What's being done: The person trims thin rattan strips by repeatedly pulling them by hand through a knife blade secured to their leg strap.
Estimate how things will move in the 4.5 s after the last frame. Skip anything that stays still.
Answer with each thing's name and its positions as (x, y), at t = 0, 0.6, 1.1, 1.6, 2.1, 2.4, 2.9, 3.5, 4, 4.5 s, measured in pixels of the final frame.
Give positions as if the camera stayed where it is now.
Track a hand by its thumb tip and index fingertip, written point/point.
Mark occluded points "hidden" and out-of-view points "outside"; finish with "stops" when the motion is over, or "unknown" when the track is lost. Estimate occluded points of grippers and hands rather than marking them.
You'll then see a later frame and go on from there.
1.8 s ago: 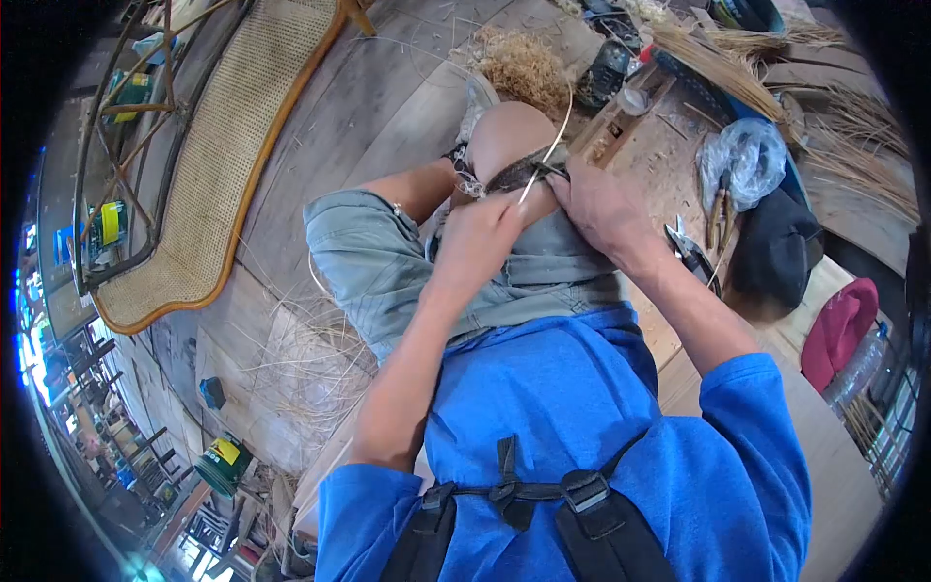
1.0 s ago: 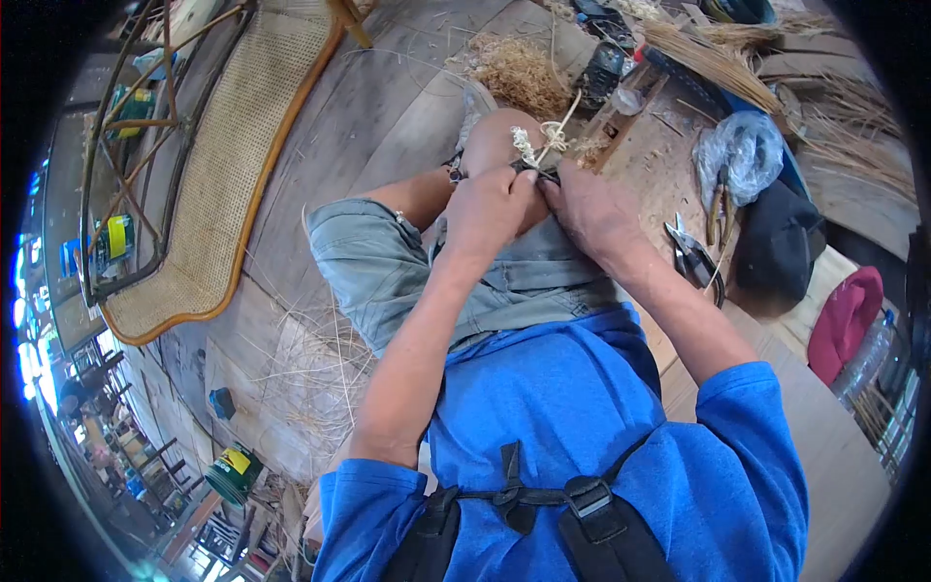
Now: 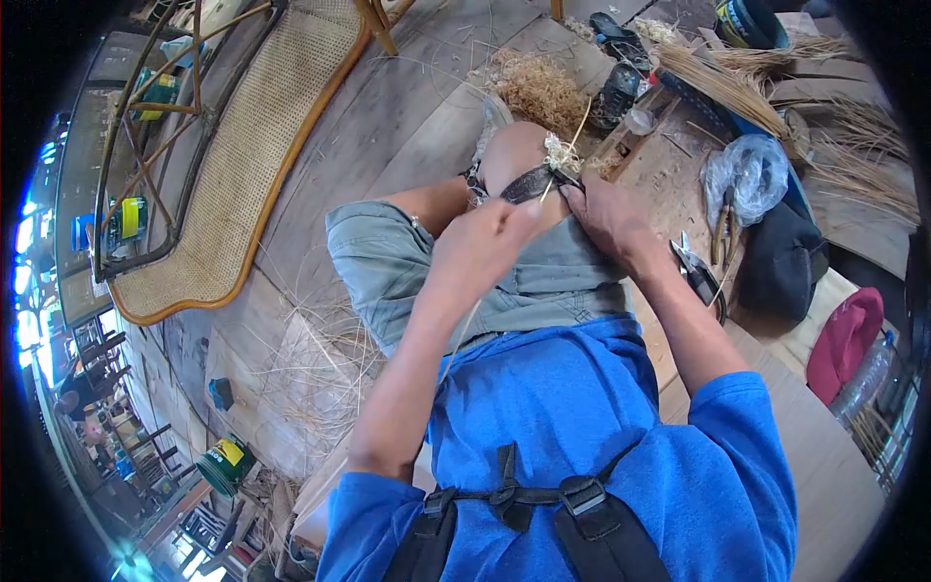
black-handled knife: (569, 180) (570, 182) (564, 183) (567, 177) (587, 225) (531, 283) (532, 280) (588, 170) (564, 180) (561, 180)
thin rattan strip: (541, 201) (513, 242) (538, 201) (495, 270) (486, 247) (476, 262) (496, 307) (557, 179) (499, 267) (574, 152)
left hand: (528, 212)/(513, 227) (496, 270)/(478, 292) (543, 197)/(525, 213) (421, 403)/(411, 422) (482, 328)/(477, 350) (480, 349)/(483, 352) (470, 346)/(476, 354) (553, 192)/(536, 209) (423, 382)/(410, 398) (536, 191)/(510, 206)
right hand: (568, 185)/(591, 189) (569, 186)/(588, 194) (566, 188)/(587, 191) (567, 177)/(582, 180) (565, 244)/(565, 227) (521, 298)/(515, 280) (517, 288)/(534, 287) (599, 172)/(610, 171) (563, 184)/(578, 183) (564, 188)/(579, 183)

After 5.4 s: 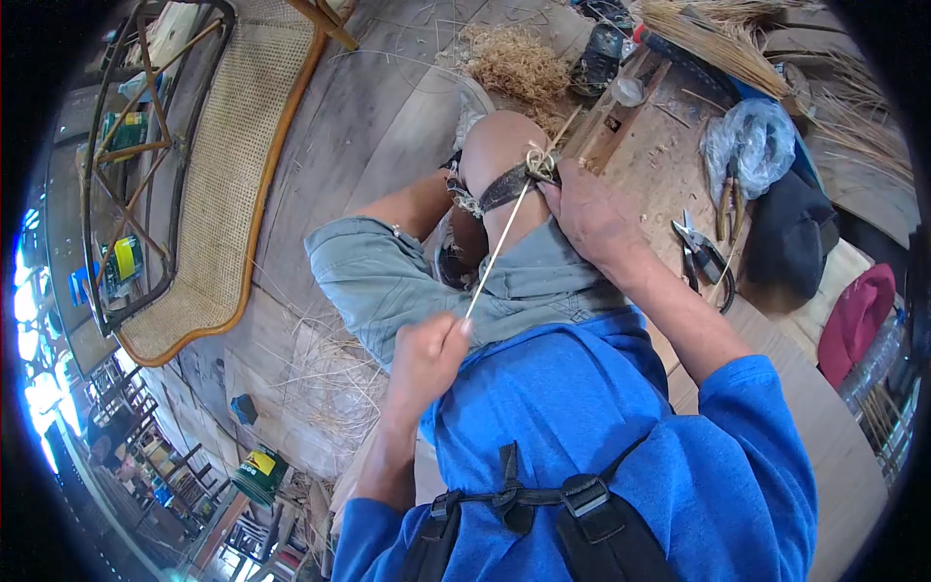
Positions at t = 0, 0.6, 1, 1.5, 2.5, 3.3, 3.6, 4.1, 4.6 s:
black-handled knife: (545, 178) (581, 222) (574, 259) (539, 241) (506, 299) (500, 276) (528, 274) (482, 295) (491, 292)
thin rattan strip: (498, 247) (441, 271) (489, 289) (473, 266) (454, 275) (465, 275) (465, 279) (466, 264) (483, 267)
left hand: (466, 323)/(450, 344) (430, 354)/(436, 343) (446, 347)/(446, 336) (462, 293)/(459, 285) (439, 283)/(463, 298) (448, 298)/(460, 302) (450, 304)/(456, 307) (445, 302)/(465, 318) (455, 312)/(472, 328)
right hand: (547, 185)/(563, 176) (562, 229)/(571, 213) (546, 214)/(536, 217) (498, 211)/(495, 223) (461, 287)/(458, 259) (481, 282)/(481, 240) (494, 248)/(494, 213) (480, 323)/(473, 273) (490, 320)/(485, 269)

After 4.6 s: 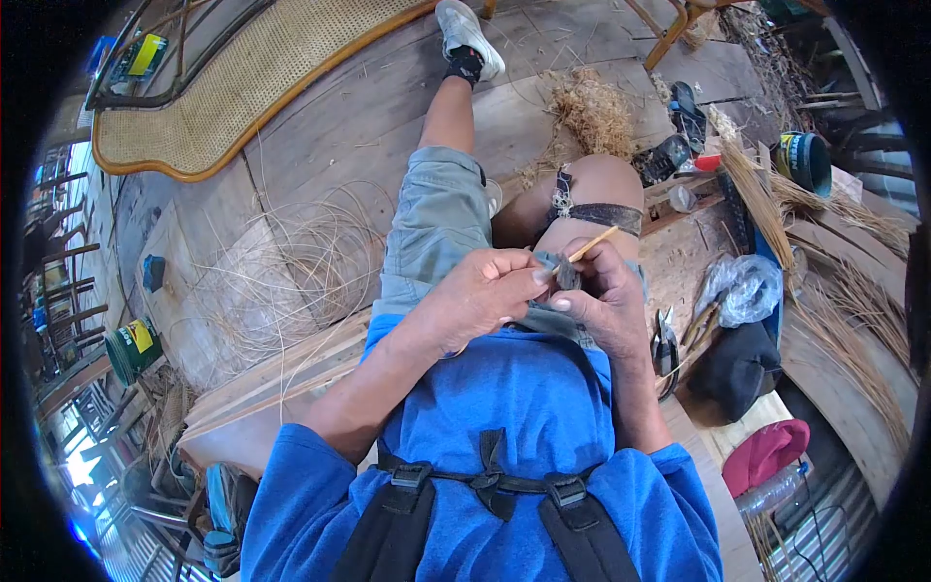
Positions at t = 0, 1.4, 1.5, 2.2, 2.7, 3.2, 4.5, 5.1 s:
black-handled knife: (566, 276) (564, 280) (607, 301) (621, 302) (574, 293) (580, 318) (617, 249) (534, 294)
thin rattan strip: (582, 252) (545, 279) (563, 276) (568, 277) (578, 267) (572, 257) (250, 129) (410, 108)
left hand: (547, 273)/(540, 296) (543, 271)/(533, 301) (540, 275)/(529, 307) (545, 271)/(536, 312) (553, 278)/(546, 301) (546, 278)/(545, 274) (262, 165)/(278, 156) (387, 162)/(404, 160)
right hand: (556, 298)/(566, 256) (561, 293)/(572, 257) (604, 263)/(613, 236) (630, 262)/(630, 236) (570, 296)/(572, 260) (566, 280)/(562, 263) (614, 161)/(597, 164) (501, 188)/(485, 213)

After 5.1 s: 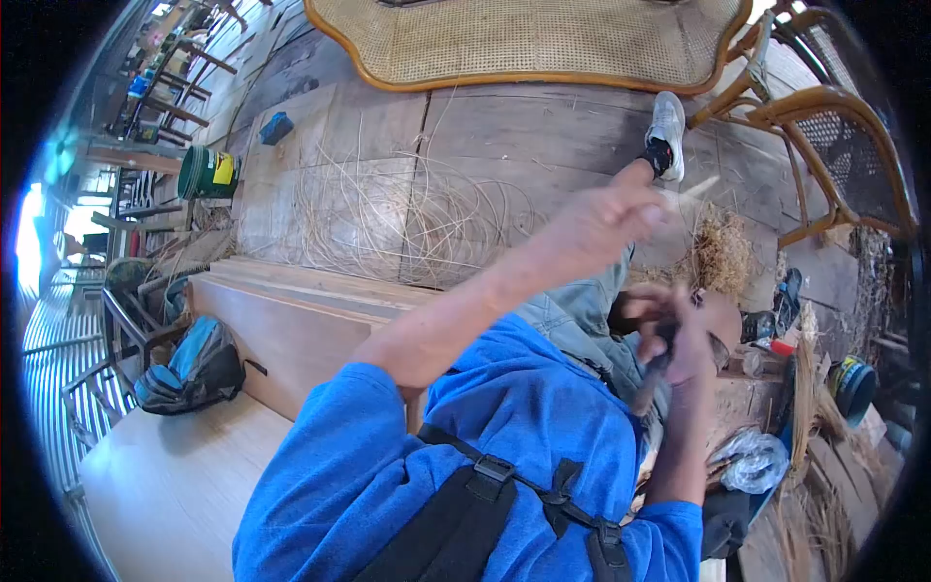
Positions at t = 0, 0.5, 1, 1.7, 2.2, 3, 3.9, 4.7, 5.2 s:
black-handled knife: (656, 367) (679, 335) (666, 339) (792, 388) (769, 389) (718, 389) hidden hidden hidden
thin rattan strip: (687, 195) (667, 297) (642, 246) (610, 192) (474, 206) hidden hidden hidden hidden
left hand: (655, 217)/(653, 220) (650, 304)/(635, 303) (794, 80)/(762, 110) (479, 157)/(473, 154) (377, 232)/(375, 236) (475, 264)/(473, 266) (618, 219)/(614, 211) (706, 269)/(691, 284) (711, 278)/(694, 286)
right hand: (684, 281)/(654, 289) (722, 276)/(705, 259) (729, 281)/(648, 245) (826, 363)/(823, 361) (814, 252)/(828, 232) (730, 337)/(733, 334) (821, 402)/(819, 406) (816, 401)/(814, 408) (817, 402)/(820, 401)

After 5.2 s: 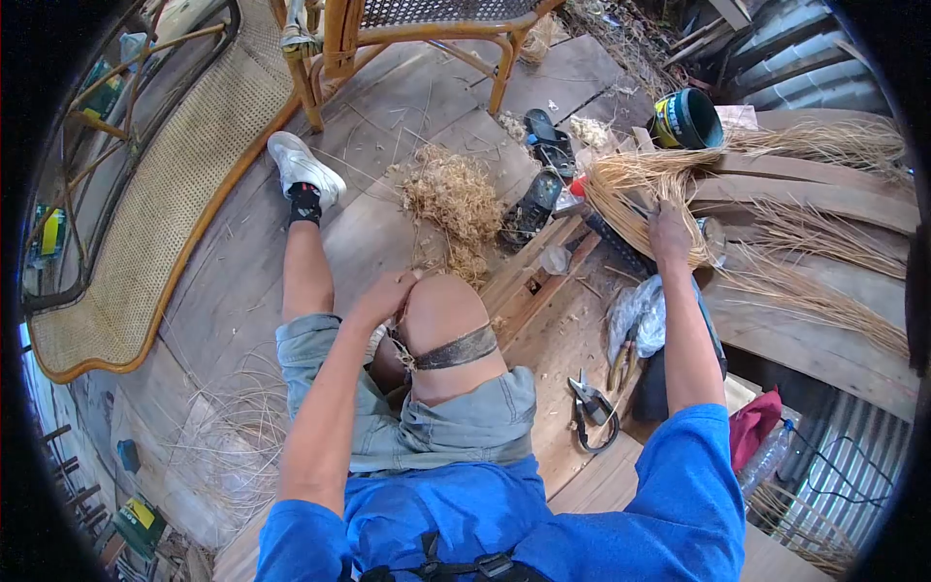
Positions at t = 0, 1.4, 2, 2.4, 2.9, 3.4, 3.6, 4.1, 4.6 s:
black-handled knife: hidden (593, 372) (544, 386) (568, 324) (565, 316) (558, 317) (484, 366) (468, 366) (571, 301)
thin rattan strip: hidden (640, 280) (502, 358) (406, 343) (360, 353) (359, 359) (383, 360) (375, 368) (373, 345)
left hand: (419, 274)/(419, 289) (404, 317)/(406, 315) (384, 413)/(384, 411) (242, 408)/(237, 408) (210, 416)/(205, 422) (205, 422)/(199, 424) (231, 410)/(224, 393) (288, 432)/(287, 429) (212, 442)/(213, 449)
right hand: (657, 213)/(660, 207) (599, 308)/(595, 311) (565, 320)/(556, 323) (587, 270)/(586, 270) (582, 260)/(581, 263) (578, 259)/(579, 264) (488, 304)/(488, 309) (465, 308)/(467, 309) (591, 240)/(590, 243)

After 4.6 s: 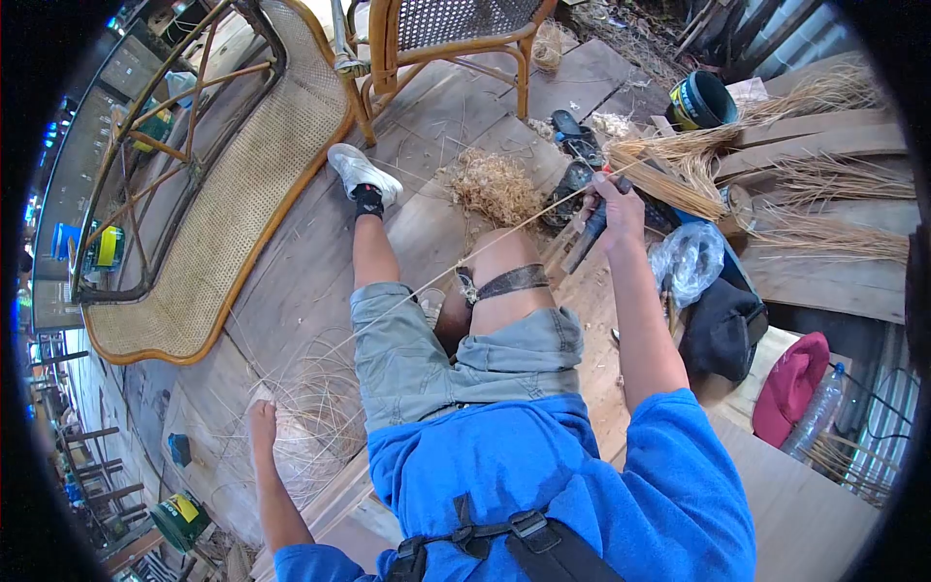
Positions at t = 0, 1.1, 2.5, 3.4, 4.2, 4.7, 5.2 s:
black-handled knife: (592, 230) (644, 283) (597, 295) hidden (481, 368) (512, 383) (543, 298)
thin rattan strip: (429, 284) (517, 267) (480, 308) (392, 299) (379, 195) (461, 208) (426, 200)
left hand: (271, 404)/(270, 413) (499, 289)/(498, 296) (469, 325)/(469, 328) (359, 407)/(373, 409) (346, 355)/(352, 351) (496, 309)/(501, 311) (460, 313)/(463, 326)
right hand: (597, 176)/(598, 179) (640, 232)/(634, 227) (594, 234)/(582, 256) (391, 309)/(396, 301) (441, 337)/(442, 363) (488, 354)/(482, 374) (538, 303)/(537, 286)

